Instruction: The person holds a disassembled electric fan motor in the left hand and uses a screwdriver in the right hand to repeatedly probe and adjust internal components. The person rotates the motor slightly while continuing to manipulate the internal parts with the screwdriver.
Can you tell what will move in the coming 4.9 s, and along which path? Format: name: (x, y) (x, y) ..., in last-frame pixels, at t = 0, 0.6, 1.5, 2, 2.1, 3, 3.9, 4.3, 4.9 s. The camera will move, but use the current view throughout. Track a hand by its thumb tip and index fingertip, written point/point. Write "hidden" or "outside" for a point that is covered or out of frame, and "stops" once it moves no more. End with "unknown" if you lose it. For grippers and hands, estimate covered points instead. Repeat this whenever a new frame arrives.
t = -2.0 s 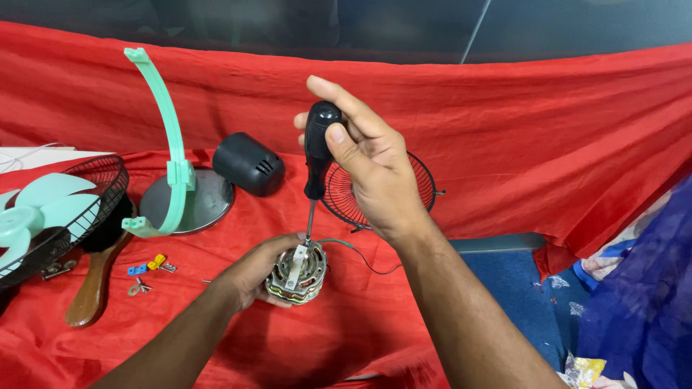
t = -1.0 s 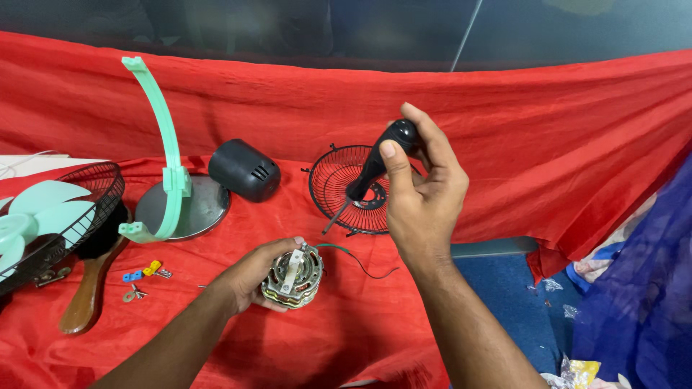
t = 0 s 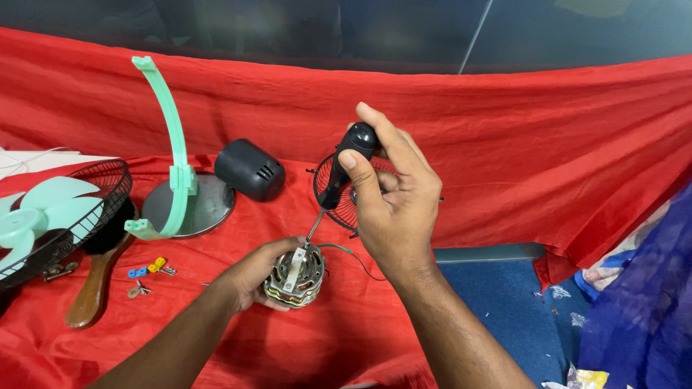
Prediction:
black-handled screwdriver: (338, 182) (323, 180) (322, 177) (315, 172) (317, 171) (327, 174) (320, 175) (311, 174) (319, 174)
right hand: (345, 153)/(364, 106) (332, 151)/(328, 104) (314, 140)/(318, 103) (327, 134)/(310, 99) (332, 132)/(317, 103) (323, 127)/(327, 107) (310, 131)/(317, 114) (329, 124)/(300, 105) (342, 118)/(315, 101)

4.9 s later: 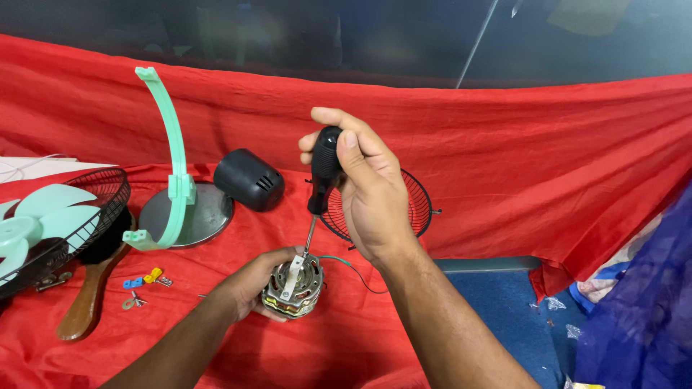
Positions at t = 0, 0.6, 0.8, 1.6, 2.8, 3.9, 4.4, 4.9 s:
right hand: (345, 132)/(318, 114) (362, 138)/(337, 118) (356, 134)/(345, 120) (339, 138)/(336, 123) (335, 148)/(338, 123) (348, 134)/(340, 120) (361, 132)/(337, 121) (359, 138)/(330, 121)

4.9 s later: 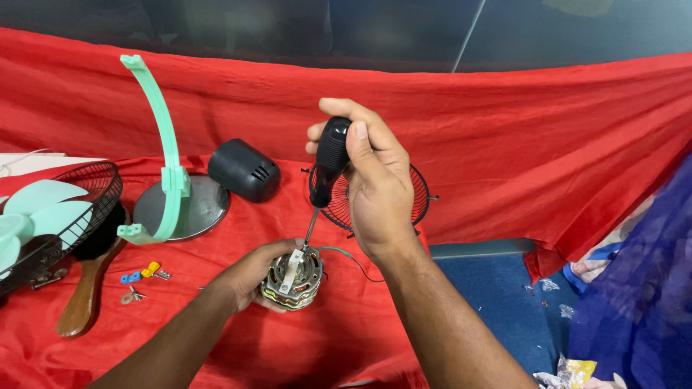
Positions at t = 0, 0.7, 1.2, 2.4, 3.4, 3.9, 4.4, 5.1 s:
right hand: (358, 124)/(327, 107) (363, 124)/(334, 105) (345, 126)/(334, 106) (337, 126)/(336, 107) (365, 120)/(330, 105) (332, 134)/(327, 108) (339, 129)/(329, 118) (330, 139)/(324, 121)

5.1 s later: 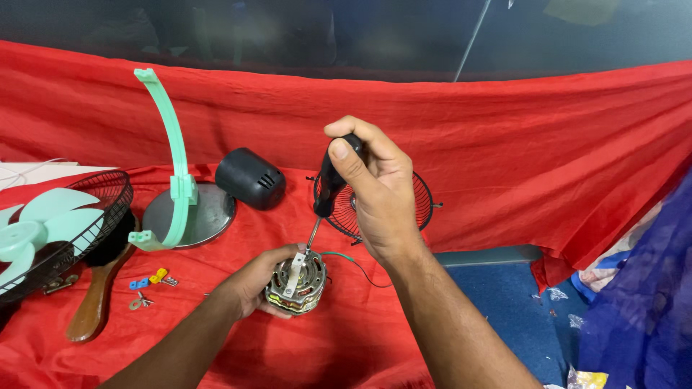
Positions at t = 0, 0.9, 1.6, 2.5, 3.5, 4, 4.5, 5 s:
right hand: (335, 147)/(329, 130) (365, 129)/(335, 116) (358, 127)/(332, 111) (346, 127)/(329, 119) (361, 130)/(330, 115) (338, 135)/(330, 123) (331, 132)/(322, 124) (355, 124)/(327, 114)

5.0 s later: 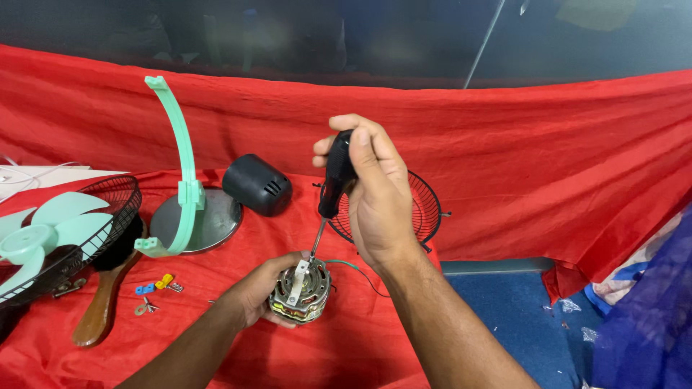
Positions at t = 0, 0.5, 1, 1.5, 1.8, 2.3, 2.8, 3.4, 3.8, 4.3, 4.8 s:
right hand: (363, 133)/(335, 123) (362, 130)/(328, 116) (342, 137)/(331, 118) (335, 140)/(333, 127) (358, 135)/(332, 114) (340, 140)/(336, 118) (349, 138)/(339, 121) (338, 142)/(331, 126) (370, 135)/(334, 123) (371, 133)/(332, 122) (375, 129)/(337, 115)

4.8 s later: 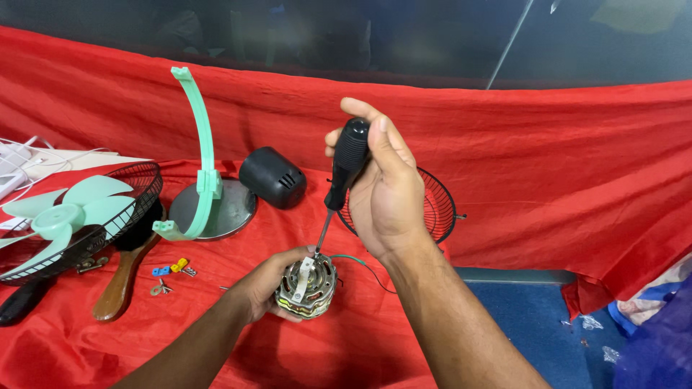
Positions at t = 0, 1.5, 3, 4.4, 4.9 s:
right hand: (384, 121)/(347, 108) (351, 126)/(337, 106) (344, 131)/(338, 105) (355, 126)/(343, 105) (345, 129)/(339, 116)

